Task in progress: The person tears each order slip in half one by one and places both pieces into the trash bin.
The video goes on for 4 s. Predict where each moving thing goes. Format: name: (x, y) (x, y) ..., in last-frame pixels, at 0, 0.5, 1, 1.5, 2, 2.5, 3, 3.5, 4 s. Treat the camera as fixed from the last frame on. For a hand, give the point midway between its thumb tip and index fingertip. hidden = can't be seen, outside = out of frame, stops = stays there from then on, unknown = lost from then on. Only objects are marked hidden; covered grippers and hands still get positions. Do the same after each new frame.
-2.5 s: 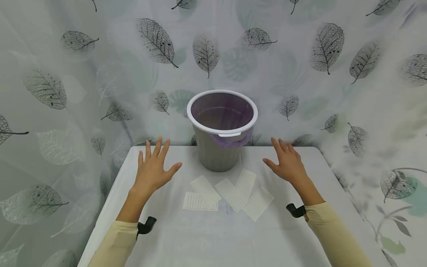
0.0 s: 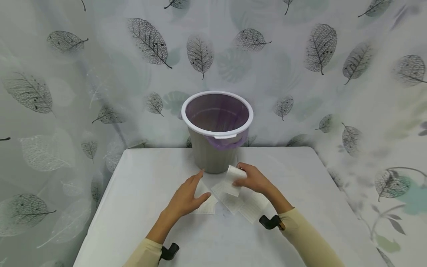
white paper order slip: (232, 181) (221, 182) (219, 190) (216, 191) (218, 190) (220, 189) (221, 188) (218, 186) (218, 184)
left hand: (208, 182) (216, 179) (213, 184) (213, 184) (219, 182) (218, 180) (217, 179) (214, 178) (211, 177)
right hand: (236, 180) (224, 180) (223, 175) (221, 180) (220, 179) (220, 178) (222, 176) stops

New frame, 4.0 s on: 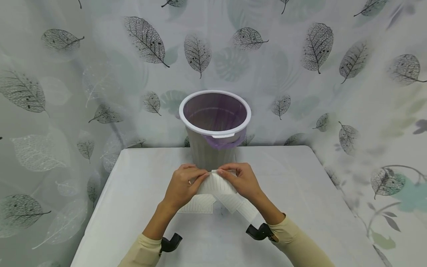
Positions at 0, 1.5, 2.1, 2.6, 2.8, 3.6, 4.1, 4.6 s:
white paper order slip: (216, 183) (213, 181) (216, 180) (217, 179) (217, 179) (221, 178) stops
right hand: (219, 172) (217, 168) (220, 168) (222, 167) (221, 167) (224, 167) stops

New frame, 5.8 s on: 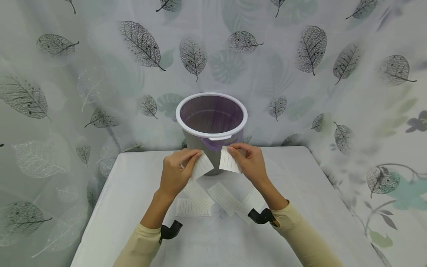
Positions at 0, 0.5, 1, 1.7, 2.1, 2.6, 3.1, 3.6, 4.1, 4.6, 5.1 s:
white paper order slip: (226, 161) (225, 143) (220, 124) (219, 116) (220, 121) hidden hidden hidden hidden hidden hidden
left hand: (202, 154) (201, 134) (199, 116) (203, 111) (203, 114) (200, 118) (196, 126) (193, 140) (195, 153) (198, 162) (200, 172)
right hand: (231, 150) (230, 130) (228, 114) (225, 108) (225, 111) (228, 115) (236, 126) (242, 141) (236, 159) (235, 167) (233, 177)

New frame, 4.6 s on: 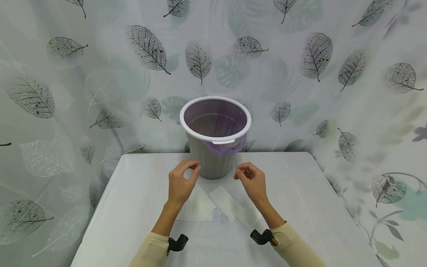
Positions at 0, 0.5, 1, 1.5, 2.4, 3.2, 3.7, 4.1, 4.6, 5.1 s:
white paper order slip: (225, 203) (225, 203) (225, 203) (225, 203) (223, 203) (220, 196) stops
left hand: (201, 166) (203, 175) (206, 184) (211, 191) (213, 194) (218, 189) (219, 188) (223, 191) stops
right hand: (239, 171) (236, 181) (234, 193) (232, 205) (233, 210) (227, 193) (226, 187) stops

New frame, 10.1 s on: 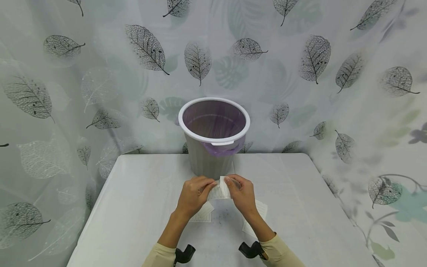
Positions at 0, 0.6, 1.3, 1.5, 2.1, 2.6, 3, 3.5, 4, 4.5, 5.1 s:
white paper order slip: (222, 190) (222, 189) (224, 188) (224, 188) (225, 187) (225, 186) (227, 186) (228, 185) (232, 181) (232, 161) (229, 137)
left hand: (218, 184) (218, 185) (218, 185) (218, 185) (219, 186) (218, 186) (219, 186) (218, 185) (215, 178) (206, 146) (203, 126)
right hand: (225, 179) (226, 178) (228, 177) (229, 177) (229, 177) (229, 177) (230, 176) (231, 176) (235, 171) (238, 150) (236, 129)

